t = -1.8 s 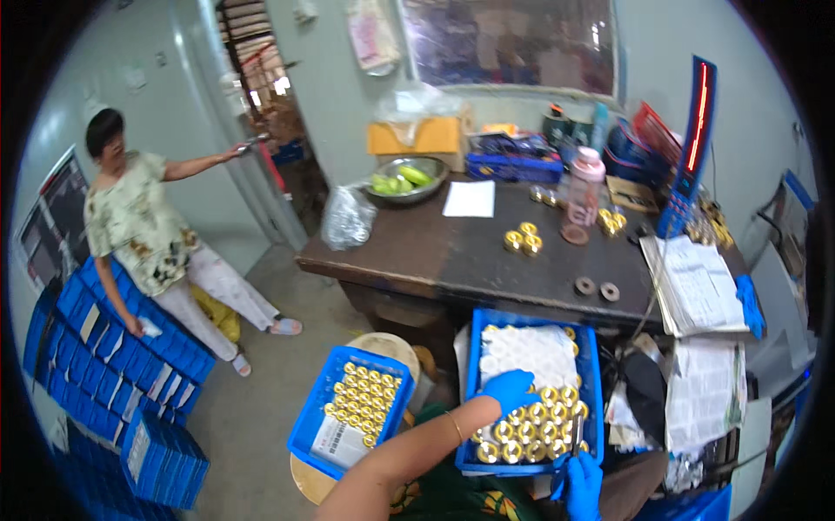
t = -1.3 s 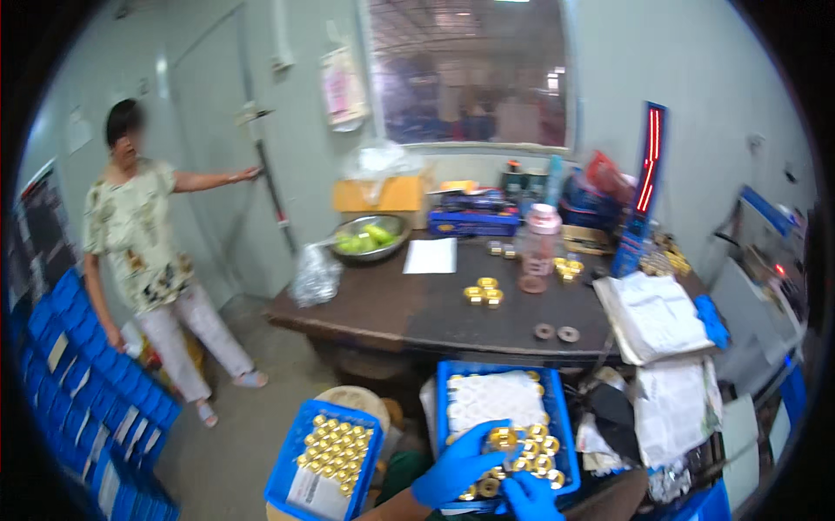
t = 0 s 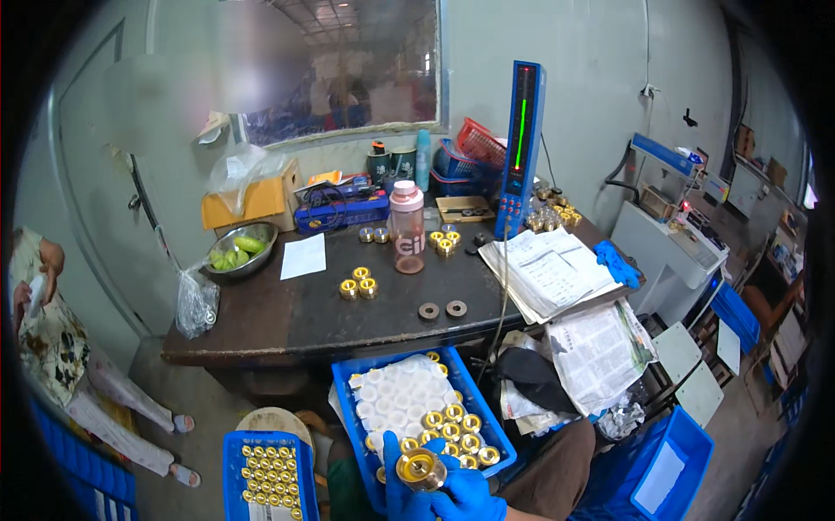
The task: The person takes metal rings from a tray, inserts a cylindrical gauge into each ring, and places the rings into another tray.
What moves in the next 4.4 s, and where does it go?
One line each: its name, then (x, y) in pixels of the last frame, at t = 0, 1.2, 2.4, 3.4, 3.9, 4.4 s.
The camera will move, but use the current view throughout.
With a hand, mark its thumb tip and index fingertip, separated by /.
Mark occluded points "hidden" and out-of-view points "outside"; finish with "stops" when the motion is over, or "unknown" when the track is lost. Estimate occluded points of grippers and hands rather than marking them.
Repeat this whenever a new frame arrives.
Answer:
cylindrical metal gauge: (423, 470) (487, 433) (439, 433) (446, 453) (437, 455) (399, 461)
brass ring: hidden hidden (425, 416) (446, 452) (436, 454) (379, 446)
left hand: (426, 479)/(395, 439) (308, 508)/(267, 488) (427, 433)/(425, 400) (451, 466)/(431, 421) (441, 457)/(413, 414) (387, 463)/(360, 438)
right hand: (427, 494)/(436, 490) (488, 455)/(493, 463) (446, 460)/(445, 467) (441, 477)/(446, 476) (435, 479)/(440, 476) (413, 488)/(417, 485)

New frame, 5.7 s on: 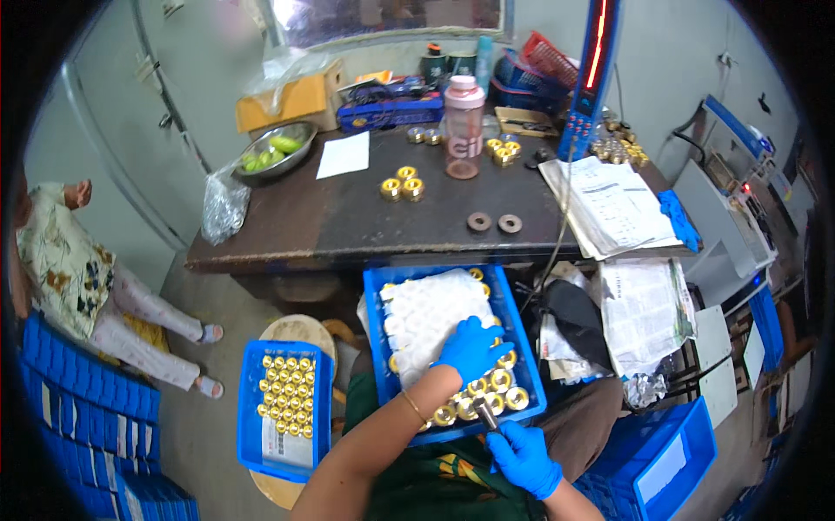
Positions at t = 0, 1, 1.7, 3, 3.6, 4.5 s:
cylindrical metal gauge: (487, 415) (485, 367) (474, 382) (474, 374) (457, 393) hidden
brass ring: hidden (472, 355) (473, 384) hidden hidden hidden
brass ring: hidden hidden hidden hidden (448, 350) (457, 380)
left hand: (505, 353)/(500, 329) (472, 381)/(464, 333) (474, 407)/(467, 356) (331, 380)/(314, 364) (454, 352)/(447, 338) (483, 394)/(481, 358)
right hand: (486, 442)/(489, 445) (468, 402)/(471, 390) (466, 419)/(470, 421) (474, 398)/(477, 413) (471, 421)/(475, 432) (465, 413)/(466, 400)

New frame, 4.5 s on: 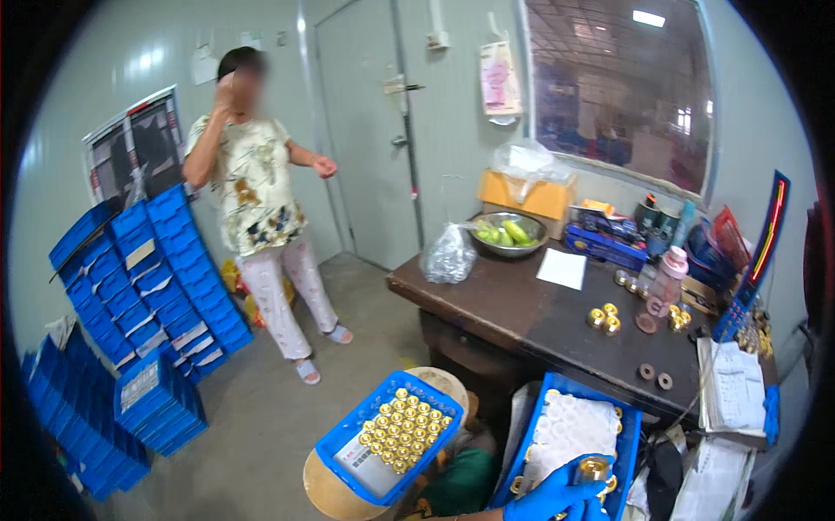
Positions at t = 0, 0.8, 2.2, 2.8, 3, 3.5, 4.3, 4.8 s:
cylindrical metal gauge: hidden (556, 481) (595, 493) (573, 481) (583, 473) (589, 477) (568, 478) (582, 478)
brass ring: (592, 472) (555, 466) hidden hidden hidden hidden hidden hidden
left hand: (606, 486)/(614, 462) (560, 474)/(561, 449) (561, 477)/(570, 462) (582, 460)/(590, 446) (583, 469)/(595, 449) (593, 477)/(600, 444) (575, 473)/(572, 442) (383, 464)/(381, 439)
right hand: (575, 502)/(577, 494) (546, 497)/(550, 491) (581, 510)/(576, 517) (564, 499)/(556, 506) (568, 495)/(570, 495) (568, 495)/(574, 496) (550, 498)/(558, 488) (574, 496)/(570, 507)

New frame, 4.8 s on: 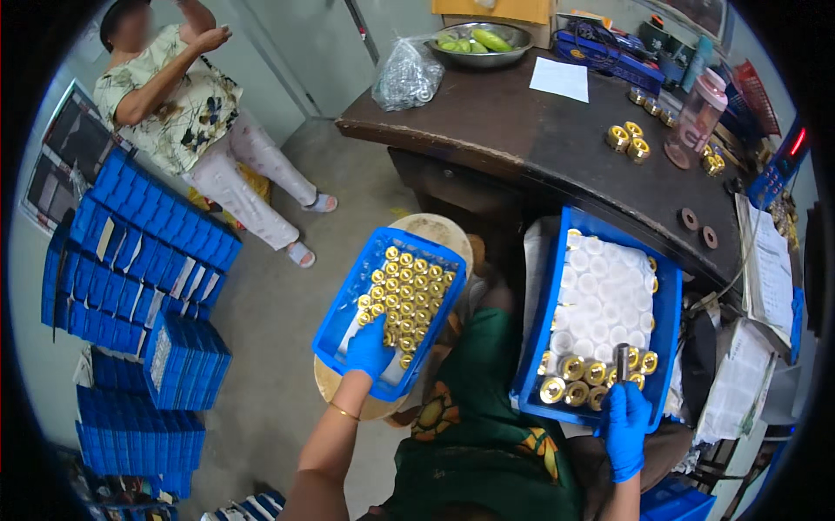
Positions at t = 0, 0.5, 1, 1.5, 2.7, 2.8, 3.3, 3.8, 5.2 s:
cylindrical metal gauge: (622, 365) (622, 377) (640, 355) hidden hidden hidden (654, 346) (633, 358) (643, 385)
brass ring: hidden hidden hidden hidden hidden hidden hidden (650, 331) (642, 380)
left hand: (390, 345)/(381, 315) (401, 340)/(387, 308) (596, 381)/(608, 355) (606, 388)/(609, 370) (618, 360)/(619, 351) (618, 354)/(616, 347) (619, 349)/(619, 344) (647, 336)/(663, 323) (631, 414)/(643, 362)
right hand: (613, 390)/(608, 403) (609, 402)/(605, 411) (630, 379)/(620, 372) (634, 374)/(623, 369) (645, 374)/(630, 377) (646, 375)/(630, 377) (648, 370)/(633, 367) (632, 394)/(623, 404) (622, 418)/(620, 421)

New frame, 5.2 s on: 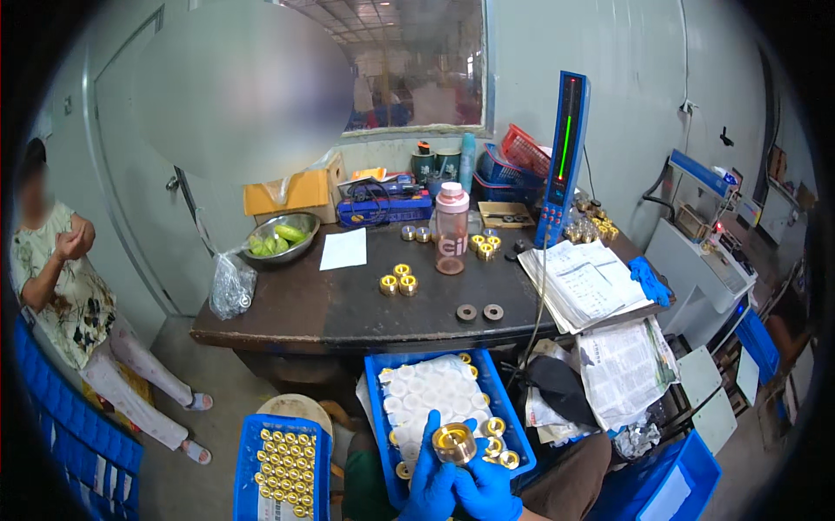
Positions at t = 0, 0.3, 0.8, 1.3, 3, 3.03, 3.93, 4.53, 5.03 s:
cylindrical metal gauge: (455, 445) (405, 453) (480, 435) (482, 436) (459, 443) (457, 443) (419, 465) (475, 435) (487, 443)
brass ring: (453, 443) (386, 437) (272, 505) hidden hidden hidden hidden hidden hidden
brass ring: hidden hidden hidden hidden (448, 432) (446, 434) (390, 433) hidden hidden
left hand: (458, 467)/(448, 432) (392, 448)/(379, 422) (276, 504)/(256, 486) (295, 487)/(280, 467) (452, 450)/(446, 417) (453, 449)/(449, 419) (394, 443)/(377, 416) (278, 510)/(262, 494) (404, 464)/(408, 446)
right hand: (453, 473)/(456, 475) (421, 482)/(426, 475) (482, 452)/(486, 465) (481, 456)/(488, 469) (455, 469)/(454, 461) (455, 468)/(454, 461) (424, 485)/(431, 481) (477, 452)/(479, 467) (485, 463)/(488, 477)

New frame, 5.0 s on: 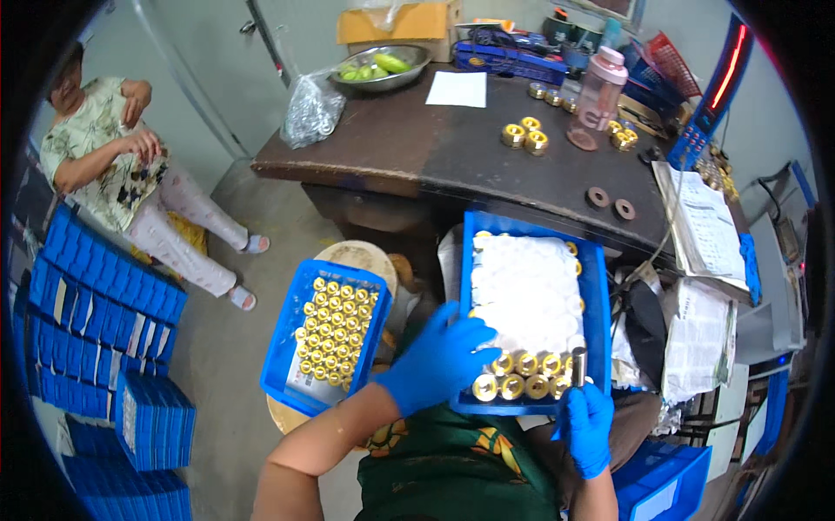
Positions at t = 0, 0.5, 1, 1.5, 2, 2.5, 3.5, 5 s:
cylindrical metal gauge: (579, 369) (530, 382) (537, 358) (543, 359) (517, 356) (559, 340) (585, 360) (553, 365)
brass ring: hidden (528, 326) (535, 332) (537, 344) (512, 345) (292, 371) hidden hidden
left hand: (477, 362)/(490, 341) (527, 332)/(531, 308) (547, 347)/(540, 295) (553, 358)/(555, 310) (518, 360)/(511, 316) (298, 359)/(290, 362) (511, 355)/(518, 333) (550, 352)/(555, 332)
right hand: (569, 393)/(564, 410) (531, 410)/(532, 415) (528, 381)/(537, 375) (531, 389)/(534, 383) (505, 385)/(507, 380) (553, 362)/(552, 381) (574, 383)/(570, 404) (542, 395)/(540, 401)

